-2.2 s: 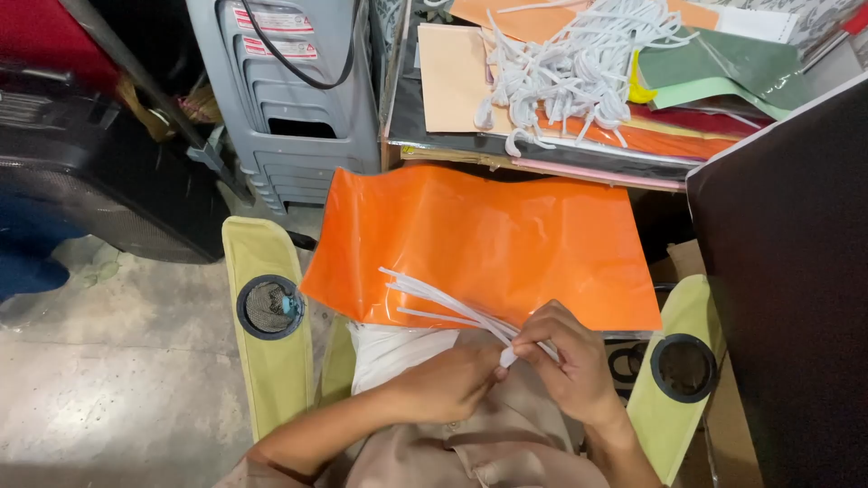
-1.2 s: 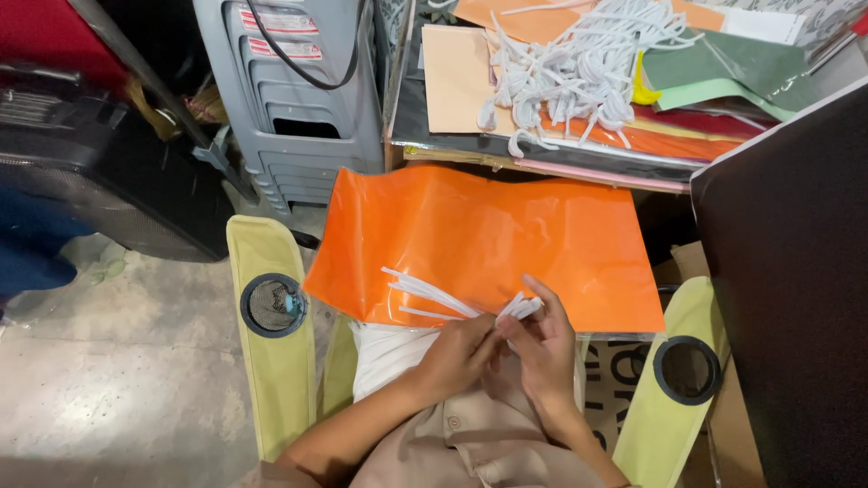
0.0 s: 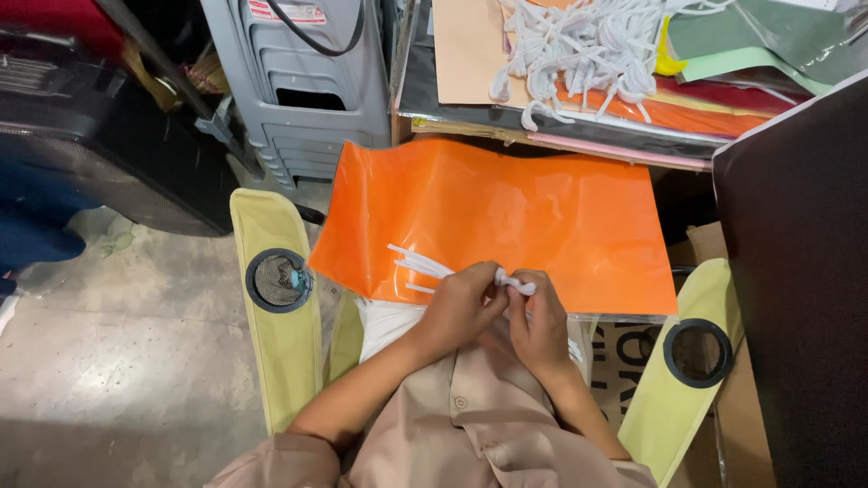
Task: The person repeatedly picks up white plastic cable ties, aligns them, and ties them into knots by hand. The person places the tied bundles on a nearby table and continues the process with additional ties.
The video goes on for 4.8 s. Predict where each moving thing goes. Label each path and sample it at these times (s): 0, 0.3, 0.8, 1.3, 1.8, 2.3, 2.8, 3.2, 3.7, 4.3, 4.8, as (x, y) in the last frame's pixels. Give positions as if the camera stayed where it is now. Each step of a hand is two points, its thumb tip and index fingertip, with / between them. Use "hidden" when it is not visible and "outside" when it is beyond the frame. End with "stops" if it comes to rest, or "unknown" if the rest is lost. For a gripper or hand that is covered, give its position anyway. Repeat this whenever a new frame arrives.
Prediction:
folded bundle of white ties: (514, 282) (532, 272) (562, 262) (528, 245) (506, 261) (484, 268) (497, 290) (492, 286) (461, 294) (482, 300) (481, 277)
long white tie: hidden hidden (491, 259) (513, 255) (500, 260) (477, 265) (480, 273) (477, 269) (472, 288) (482, 303) (481, 277)
left hand: (506, 293)/(495, 293) (486, 267)/(492, 251) (448, 245)/(454, 245) (494, 258)/(502, 257) (499, 272)/(508, 267) (476, 264)/(488, 262) (439, 296)/(460, 267) (420, 241)/(449, 250) (379, 230)/(402, 218) (453, 234)/(488, 228) (486, 240)/(523, 236)
right hand: (512, 284)/(511, 283) (534, 277)/(539, 273) (579, 261)/(566, 255) (529, 256)/(536, 245) (524, 238)/(510, 235) (503, 270)/(495, 253) (522, 276)/(510, 277) (512, 280)/(500, 274) (579, 313)/(560, 303) (507, 271)/(506, 273) (500, 258)/(490, 263)

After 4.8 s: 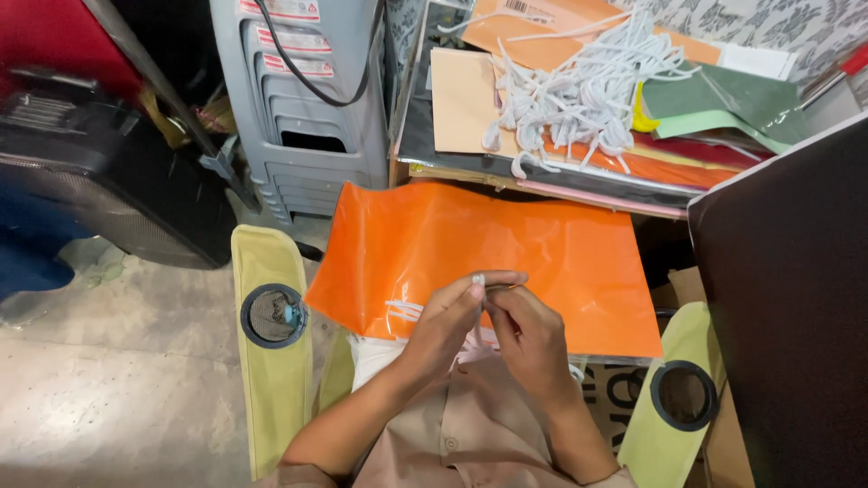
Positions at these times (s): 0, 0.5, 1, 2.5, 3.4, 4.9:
folded bundle of white ties: (477, 319) (470, 278) (439, 274) (399, 271) (491, 251) (509, 330)
long white tie: (477, 319) (470, 276) (437, 271) (394, 265) (494, 225) hidden
left hand: (483, 285)/(517, 280) (430, 235)/(460, 247) (402, 226)/(430, 238) (333, 210)/(359, 215) (496, 292)/(517, 303) (481, 328)/(485, 346)
right hand: (495, 301)/(485, 306) (470, 309)/(460, 285) (470, 318)/(461, 333) (457, 336)/(450, 360) (470, 318)/(456, 340) (503, 323)/(509, 320)

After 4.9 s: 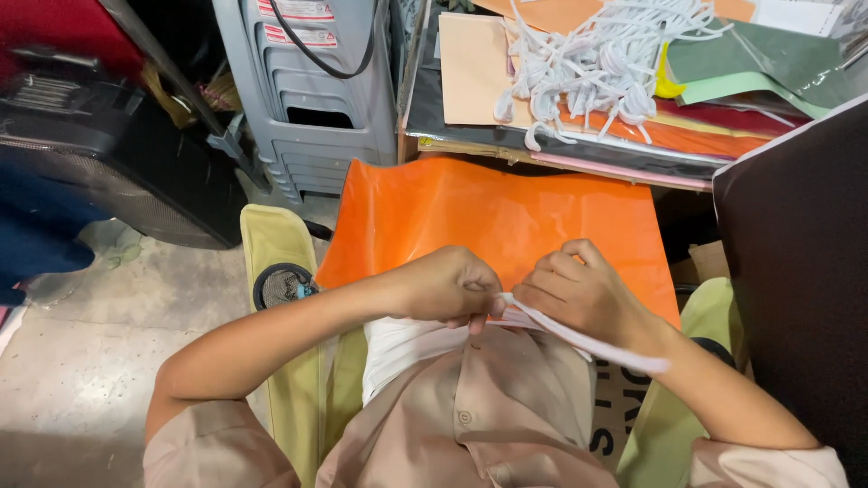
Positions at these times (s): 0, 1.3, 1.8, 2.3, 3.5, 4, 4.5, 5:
folded bundle of white ties: (522, 306) (527, 289) (521, 305) (516, 268) (486, 272) (481, 274) (475, 279) (473, 281)
left hand: (494, 305)/(498, 322) (489, 299)/(489, 302) (494, 306)/(499, 323) (496, 283)/(486, 287) (476, 261)/(496, 256) (485, 282)/(504, 263) (479, 266)/(499, 267) (471, 287)/(498, 273)
right hand: (516, 299)/(522, 296) (519, 293)/(523, 314) (526, 309)/(515, 293) (509, 267)/(528, 285) (486, 291)/(474, 313) (484, 301)/(482, 320) (474, 300)/(466, 332) (482, 300)/(484, 315)

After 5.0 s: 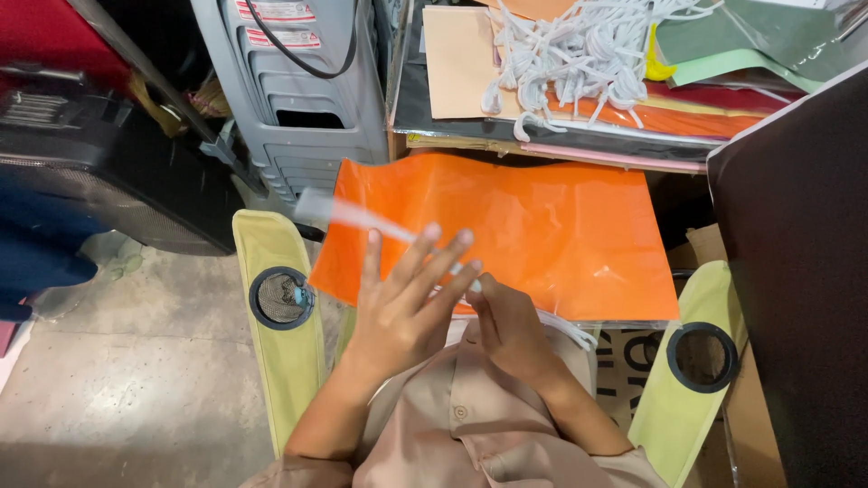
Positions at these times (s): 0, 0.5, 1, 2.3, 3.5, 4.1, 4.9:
folded bundle of white ties: (464, 274) (473, 262) (472, 272) (476, 272) (489, 281) (499, 274) (503, 278)
left hand: (458, 280)/(484, 264) (464, 247)/(482, 233) (470, 266)/(503, 269) (480, 278)/(470, 292) (484, 291)/(481, 301) (498, 305)/(486, 294) (481, 303)/(477, 310)
right hand: (474, 293)/(477, 307) (482, 283)/(471, 312) (469, 299)/(464, 313) (491, 291)/(491, 312) (492, 294)/(491, 302) (502, 285)/(500, 276) (512, 283)/(492, 298)

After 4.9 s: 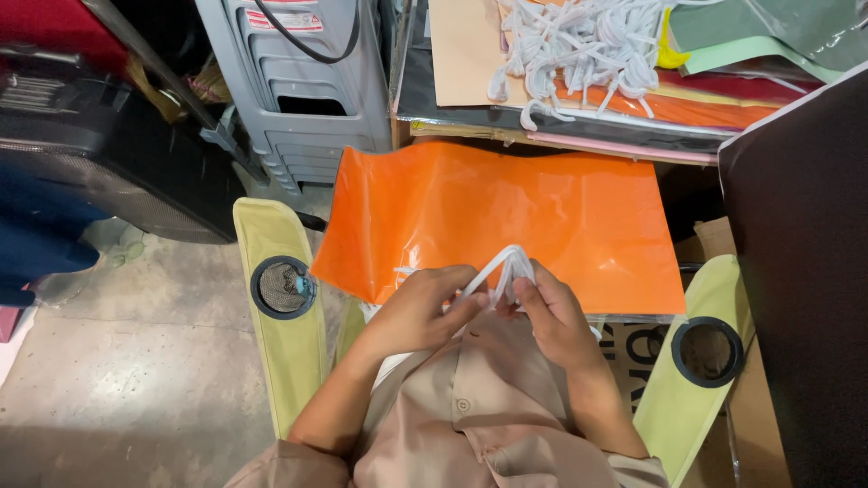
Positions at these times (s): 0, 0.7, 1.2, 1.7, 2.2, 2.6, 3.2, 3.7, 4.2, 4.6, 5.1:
folded bundle of white ties: (507, 272) (496, 283) (474, 277) (460, 279) (448, 283) (439, 274) (444, 274) (472, 261) (470, 261) (491, 271) (494, 264)
left hand: (485, 298)/(480, 304) (495, 281)/(528, 242) (482, 268)/(508, 220) (462, 256)/(511, 221) (466, 274)/(484, 198) (457, 247)/(469, 180) (456, 253)/(468, 182) (471, 267)/(482, 241) (464, 264)/(469, 252) (493, 270)/(501, 276) (484, 270)/(492, 289)
right hand: (516, 278)/(496, 293) (489, 288)/(471, 304) (480, 293)/(469, 324) (484, 290)/(504, 327) (482, 286)/(494, 322) (476, 292)/(473, 261) (479, 274)/(479, 259) (508, 268)/(507, 260) (510, 264)/(505, 256) (506, 264)/(518, 271) (538, 262)/(540, 254)

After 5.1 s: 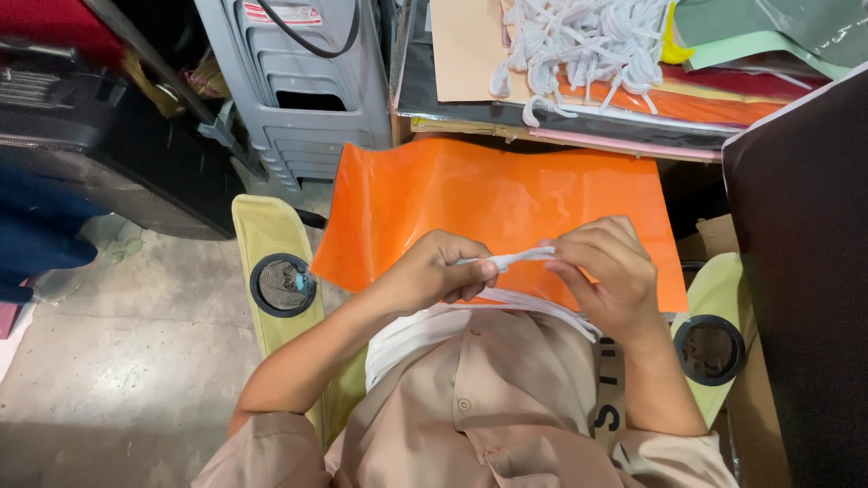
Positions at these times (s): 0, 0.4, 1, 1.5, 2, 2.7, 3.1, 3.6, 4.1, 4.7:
folded bundle of white ties: (499, 262) (495, 240) (506, 234) (512, 284) (514, 264) (518, 269) (511, 280) (516, 307) (521, 307) (517, 294)
left hand: (489, 268)/(496, 287) (473, 238)/(476, 253) (493, 234)/(486, 251) (498, 284)/(504, 291) (502, 259)/(497, 280) (507, 269)/(514, 290) (488, 279)/(500, 278) (503, 308)/(501, 322) (503, 317)/(504, 321) (490, 290)/(497, 296)
right hand: (544, 260)/(546, 252) (514, 266)/(506, 274) (517, 244)/(516, 257) (515, 275)/(522, 283) (507, 270)/(513, 287) (517, 267)/(510, 278) (516, 288)/(512, 305) (516, 312)/(520, 320) (524, 317)/(527, 295) (520, 289)/(524, 297)

